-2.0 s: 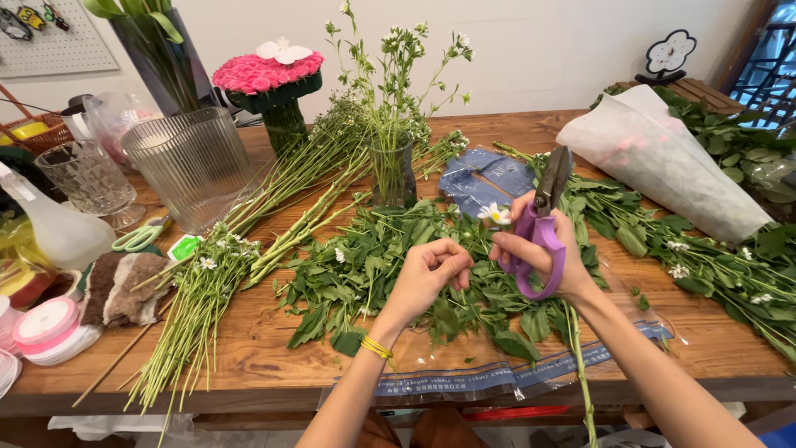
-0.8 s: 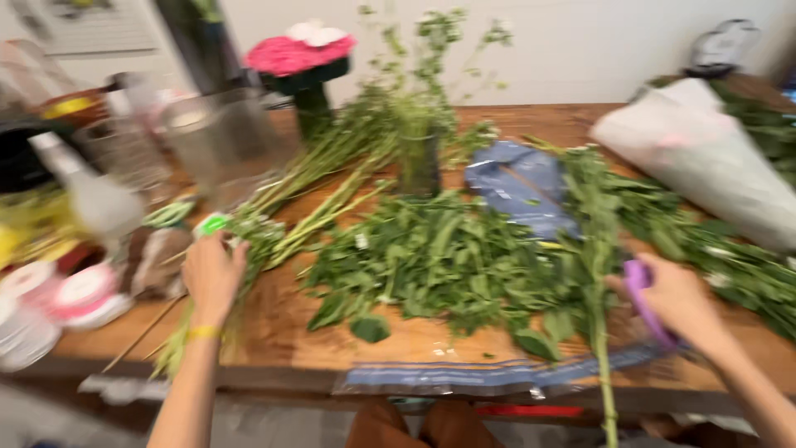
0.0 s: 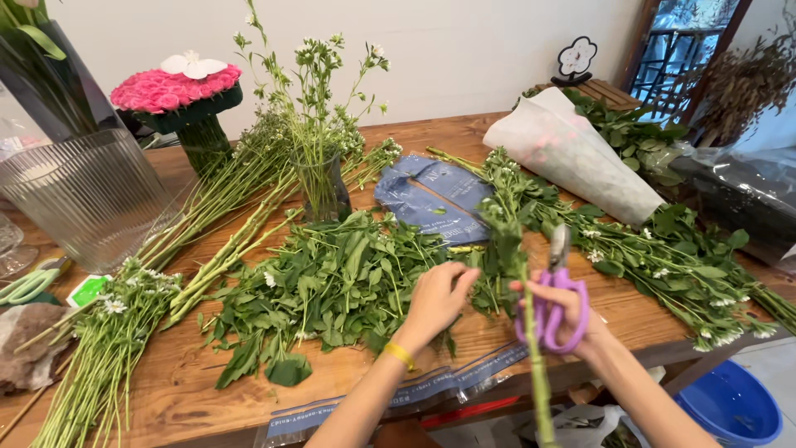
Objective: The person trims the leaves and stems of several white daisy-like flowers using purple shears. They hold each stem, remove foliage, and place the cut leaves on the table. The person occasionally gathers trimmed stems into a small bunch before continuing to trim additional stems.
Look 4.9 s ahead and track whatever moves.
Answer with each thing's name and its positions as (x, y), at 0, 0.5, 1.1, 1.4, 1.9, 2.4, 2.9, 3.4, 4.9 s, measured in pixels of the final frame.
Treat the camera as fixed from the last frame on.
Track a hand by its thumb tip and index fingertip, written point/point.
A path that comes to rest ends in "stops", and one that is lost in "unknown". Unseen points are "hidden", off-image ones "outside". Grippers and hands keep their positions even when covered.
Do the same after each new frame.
purple-handled shears: (555, 289) (555, 309) (540, 337) (540, 337) (536, 344) (537, 312) (495, 222) (491, 233) (496, 203)
long branching leafy flower stalk: (522, 280) (481, 284) (481, 291) (482, 293) (483, 297) (460, 300) stops
white daisy sprig: hidden hidden (478, 246) (479, 250) (483, 252) (436, 234) (450, 245) (452, 252) (465, 223)
left hand: (477, 277)/(474, 284) (480, 280)/(475, 283) (485, 284)/(478, 283) (493, 286)/(491, 279) (488, 291)/(484, 286) (439, 283)/(434, 272) (430, 286)/(430, 287) (447, 227)/(444, 223) (432, 209)/(444, 207)
right hand: (521, 287)/(527, 283) (530, 331)/(544, 312) (518, 375)/(534, 328) (512, 380)/(536, 329) (507, 389)/(534, 340) (525, 313)/(519, 295) (451, 229)/(469, 218) (451, 232)/(467, 224) (456, 202)/(473, 197)

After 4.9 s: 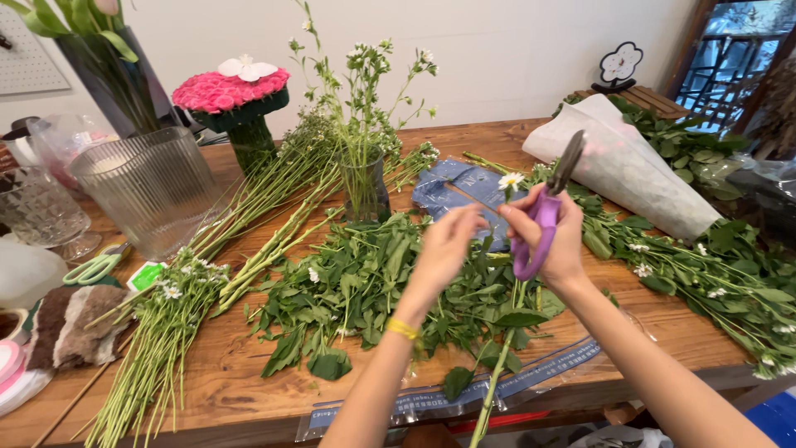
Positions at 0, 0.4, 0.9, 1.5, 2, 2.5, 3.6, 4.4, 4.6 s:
purple-handled shears: (545, 212) (562, 218) (529, 230) (504, 254) (576, 260) (594, 304) (593, 308) (597, 356) (583, 366)
long branching leafy flower stalk: (517, 305) (517, 305) (517, 305) (517, 305) (517, 305) (517, 305) (517, 305) (573, 307) (580, 302)
white daisy sprig: (511, 230) (497, 236) (491, 247) (464, 272) (156, 342) hidden hidden hidden hidden
left hand: (478, 215)/(489, 214) (457, 278)/(460, 287) (405, 259)/(409, 249) (450, 264)/(451, 276) (184, 304)/(156, 314) (512, 351)/(505, 325) (437, 259)/(448, 249) (545, 303)/(539, 297) (547, 301)/(543, 303)
right hand: (502, 209)/(520, 205) (526, 210)/(545, 207) (487, 227)/(505, 222) (461, 258)/(477, 251) (553, 241)/(552, 252) (588, 280)/(582, 285) (582, 282)/(577, 290) (581, 381)/(586, 339) (586, 357)/(583, 361)

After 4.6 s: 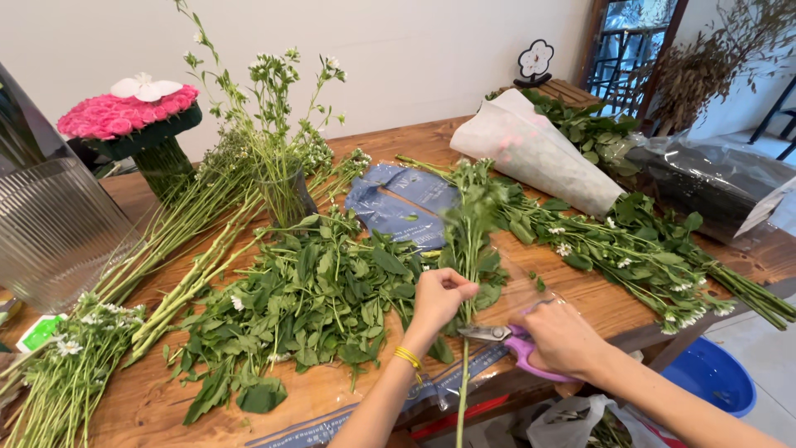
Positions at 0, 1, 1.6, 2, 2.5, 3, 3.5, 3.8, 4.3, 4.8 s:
purple-handled shears: (517, 343) (455, 227) (461, 216) (432, 228) (465, 205) (422, 229) (422, 239) (415, 245) (547, 272) (546, 314)
long branching leafy flower stalk: (469, 284) (359, 324) (359, 324) (359, 324) (359, 324) (359, 324) (359, 324) (359, 324) (359, 324) (472, 281)
white daisy sprig: (470, 249) (411, 263) (411, 275) (399, 258) (400, 240) (385, 252) (381, 287) (301, 272) hidden hidden
left hand: (477, 287)/(473, 290) (409, 308)/(406, 310) (381, 274)/(382, 271) (389, 240)/(404, 236) (357, 292)/(362, 320) (386, 227)/(379, 221) (362, 236)/(364, 254) (299, 280)/(304, 282) (324, 279)/(324, 278) (468, 284)/(465, 286)
right hand: (519, 335)/(517, 339) (413, 231)/(432, 221) (424, 212)/(442, 206) (392, 231)/(411, 220) (434, 196)/(452, 191) (380, 233)/(397, 219) (384, 240)/(401, 228) (386, 246)/(390, 246) (518, 279)/(524, 276) (530, 327)/(542, 323)

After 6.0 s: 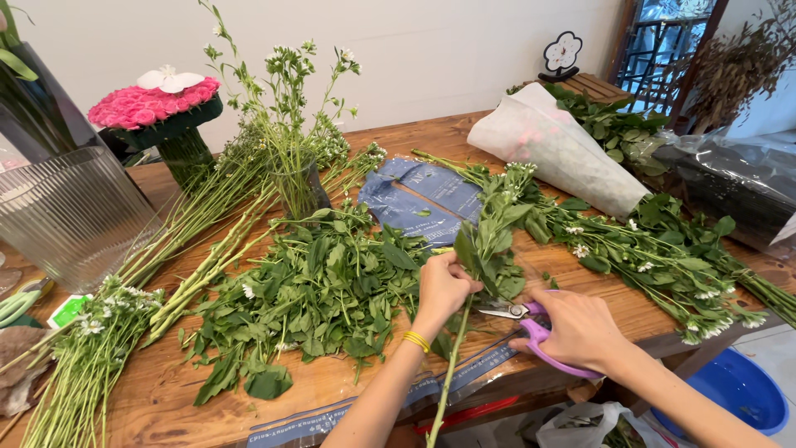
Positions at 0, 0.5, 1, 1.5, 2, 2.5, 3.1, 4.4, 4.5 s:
purple-handled shears: (532, 324) (521, 323) (490, 224) (462, 231) (454, 239) (439, 238) (465, 240) (455, 260) (451, 263)
white daisy sprig: (475, 255) (465, 247) (422, 250) (424, 257) (415, 263) (409, 264) (421, 278) (424, 304) (422, 307)
left hand: (472, 287)/(478, 265) (454, 278)/(459, 268) (433, 284)/(425, 271) (428, 308)/(421, 299) (410, 250)/(408, 246) (409, 239)/(403, 234) (344, 364)/(358, 366) (412, 262)/(410, 258) (420, 263)/(414, 261)
right hand: (509, 347)/(531, 307) (516, 319)/(523, 327) (447, 232)/(464, 215) (422, 241)/(443, 227) (416, 241)/(433, 231) (400, 244)/(422, 236) (429, 243)/(442, 234) (420, 266)/(431, 253) (415, 272)/(428, 259)

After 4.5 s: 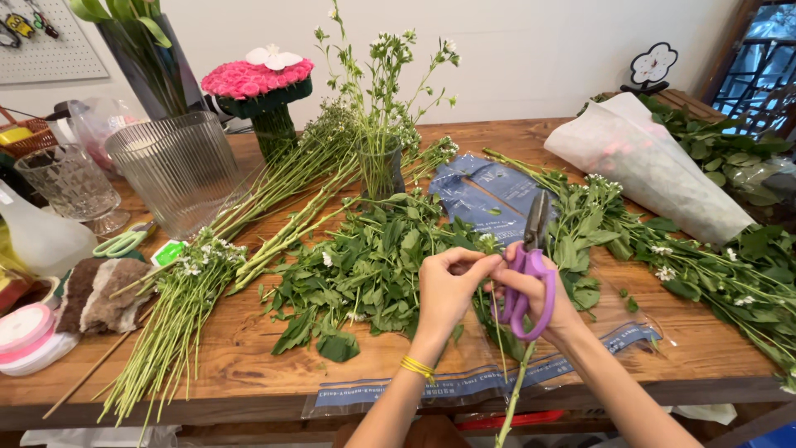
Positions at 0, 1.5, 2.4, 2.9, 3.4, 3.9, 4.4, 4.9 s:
purple-handled shears: (530, 266) (506, 277) (608, 328) (605, 324) (612, 314) (611, 328) (604, 327) (594, 323)
long branching leafy flower stalk: (539, 324) (539, 324) (539, 324) (539, 324) (546, 281) (546, 290) (548, 289) (540, 307)
white daisy sprig: (496, 305) (442, 285) hidden hidden hidden hidden hidden hidden
white daisy sprig: hidden hidden hidden hidden hidden hidden (541, 251) (547, 231)
left hand: (502, 260)/(495, 258) (451, 303)/(450, 296) (576, 296)/(558, 252) (547, 252)/(543, 257) (549, 269)/(541, 269) (556, 270)/(550, 273) (557, 276)/(556, 276) (539, 244)/(539, 254)
right hand: (492, 269)/(505, 259) (458, 274)/(481, 263) (625, 297)/(607, 298) (613, 293)/(600, 294) (599, 287)/(580, 290) (587, 348)/(606, 315) (585, 341)/(600, 316) (598, 339)/(590, 321)

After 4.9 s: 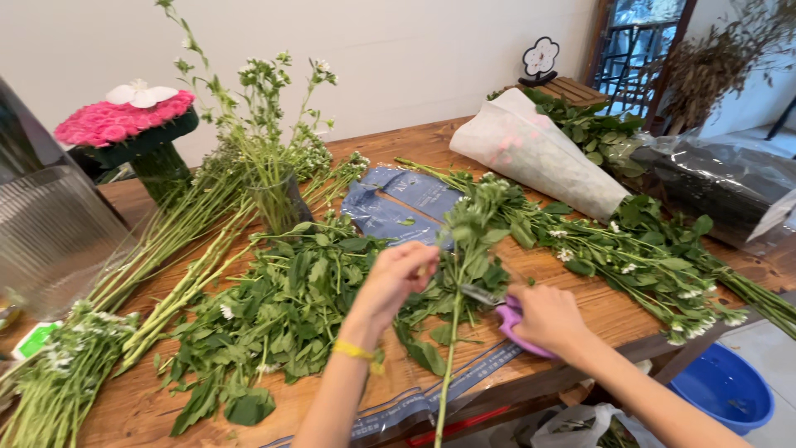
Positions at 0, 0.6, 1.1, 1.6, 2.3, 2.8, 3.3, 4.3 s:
purple-handled shears: (512, 311) (448, 227) (413, 259) (437, 238) (428, 270) (459, 241) (450, 231) (465, 224)
white daisy sprig: (443, 236) (399, 246) (375, 278) (390, 250) (386, 287) (412, 267) (416, 279) (414, 254)
left hand: (437, 251)/(441, 260) (388, 319)/(386, 327) (373, 271)/(369, 264) (324, 283)/(326, 280) (379, 274)/(380, 277) (340, 274)/(335, 249) (400, 292)/(399, 294) (400, 292)/(410, 308)
right hand: (517, 326)/(509, 310) (410, 228)/(427, 214) (376, 272)/(384, 254) (399, 237)/(414, 228) (387, 273)/(401, 259) (422, 240)/(443, 227) (412, 231)/(431, 220) (427, 211)/(453, 203)

